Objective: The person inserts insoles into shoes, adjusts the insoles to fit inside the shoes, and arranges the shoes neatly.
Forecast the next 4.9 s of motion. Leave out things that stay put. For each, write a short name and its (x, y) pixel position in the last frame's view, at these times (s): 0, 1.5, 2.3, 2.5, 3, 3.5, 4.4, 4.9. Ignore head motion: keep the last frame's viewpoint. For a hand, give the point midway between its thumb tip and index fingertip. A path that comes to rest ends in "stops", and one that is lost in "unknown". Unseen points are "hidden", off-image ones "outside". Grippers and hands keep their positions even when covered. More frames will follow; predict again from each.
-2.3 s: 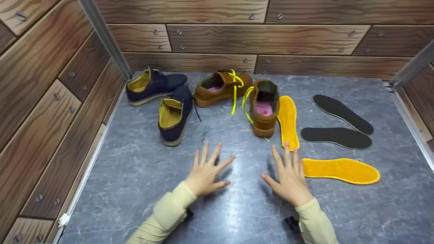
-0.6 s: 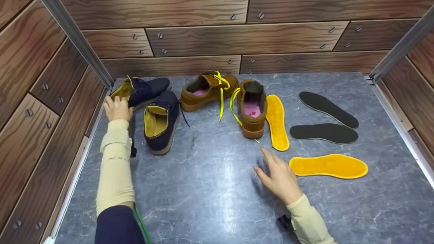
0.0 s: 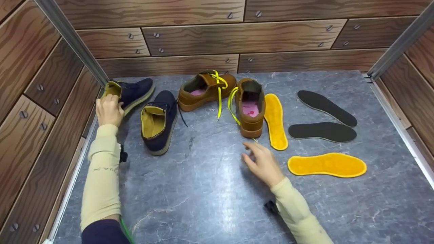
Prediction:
navy shoe with tan lining: (129, 95) (206, 141) (227, 167) (230, 167) (233, 167) (232, 167) (234, 176) (233, 176)
left hand: (129, 106) (218, 165) (250, 197) (255, 199) (258, 202) (254, 201) (234, 165) (234, 165)
right hand: (248, 152) (221, 136) (243, 164) (247, 163) (251, 166) (245, 166) (275, 135) (278, 131)

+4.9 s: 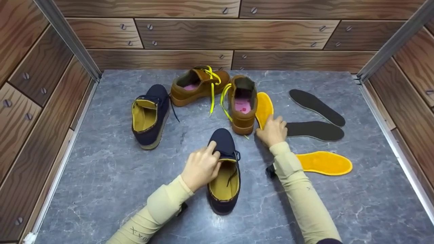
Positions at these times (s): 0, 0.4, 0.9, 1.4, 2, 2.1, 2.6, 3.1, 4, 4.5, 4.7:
navy shoe with tan lining: (223, 171) (224, 172) (227, 169) (227, 169) (227, 164) stops
yellow insole: (265, 115) (266, 120) (269, 119) (274, 129) (244, 195) (241, 192) (232, 183) (229, 193) hidden hidden hidden
right hand: (268, 128) (270, 124) (271, 122) (272, 132) (247, 199) (242, 195) (237, 188) (229, 171) (227, 167) (226, 175) (230, 183)

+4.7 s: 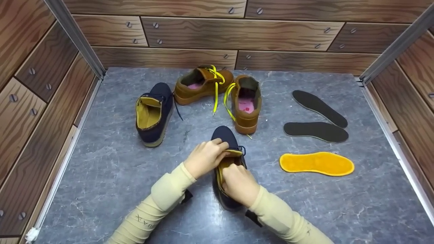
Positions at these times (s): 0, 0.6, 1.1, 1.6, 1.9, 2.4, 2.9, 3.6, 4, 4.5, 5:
navy shoe with tan lining: (229, 163) (229, 165) (229, 168) (220, 163) (200, 153) (186, 146) (185, 146) (183, 144) (182, 148) stops
yellow insole: hidden (228, 165) (230, 179) (218, 171) (197, 160) (182, 152) (181, 151) stops
left hand: (233, 155) (232, 156) (227, 158) (213, 155) (192, 146) (179, 139) (178, 138) (165, 131) (148, 118) (150, 118) (147, 113)
right hand: (233, 182) (234, 186) (243, 167) (240, 166) (219, 157) (204, 149) (203, 147) (199, 142) (185, 122) (172, 120) (169, 117)

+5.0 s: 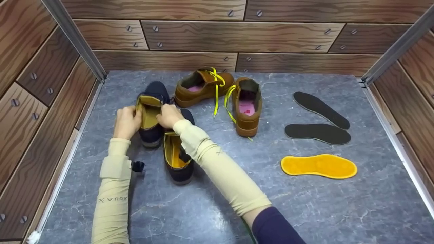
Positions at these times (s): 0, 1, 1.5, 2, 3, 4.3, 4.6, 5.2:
navy shoe with tan lining: (152, 114) (198, 112) (223, 152) (233, 177) stops
left hand: (148, 116) (190, 123) (220, 166) (230, 188) (236, 163) (236, 157) stops
right hand: (169, 120) (227, 123) (248, 167) (253, 191) (245, 164) (296, 150) (311, 161) (312, 171)

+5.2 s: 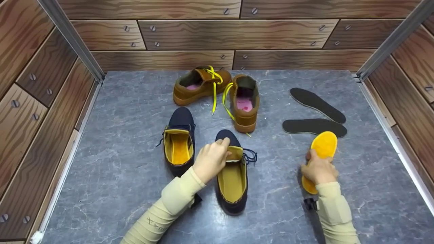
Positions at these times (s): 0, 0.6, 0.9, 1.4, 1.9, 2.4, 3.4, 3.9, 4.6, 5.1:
yellow insole: (320, 159) (324, 158) (311, 153) (255, 157) (241, 158) (257, 182) (234, 199) (229, 197) (224, 191) hidden
right hand: (310, 164) (320, 162) (309, 156) (260, 163) (244, 165) (254, 181) (231, 172) stops

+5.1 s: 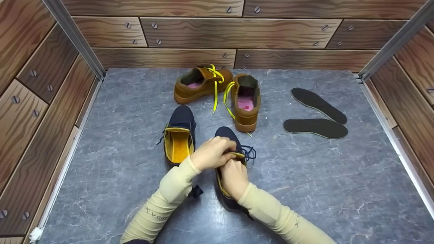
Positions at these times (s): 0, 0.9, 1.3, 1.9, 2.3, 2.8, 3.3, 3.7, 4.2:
navy shoe with tan lining: (231, 165) (232, 165) (231, 165) (233, 166) (231, 168) (226, 166) (210, 138) stops
yellow insole: hidden hidden (231, 167) (233, 166) (232, 183) (227, 174) (210, 144) stops
left hand: (239, 157) (240, 160) (241, 158) (242, 158) (233, 158) (219, 171) (204, 140) (203, 141) (202, 145)
right hand: (231, 168) (232, 167) (236, 184) (235, 184) (241, 173) (246, 163) (230, 137) (228, 135) (224, 138)

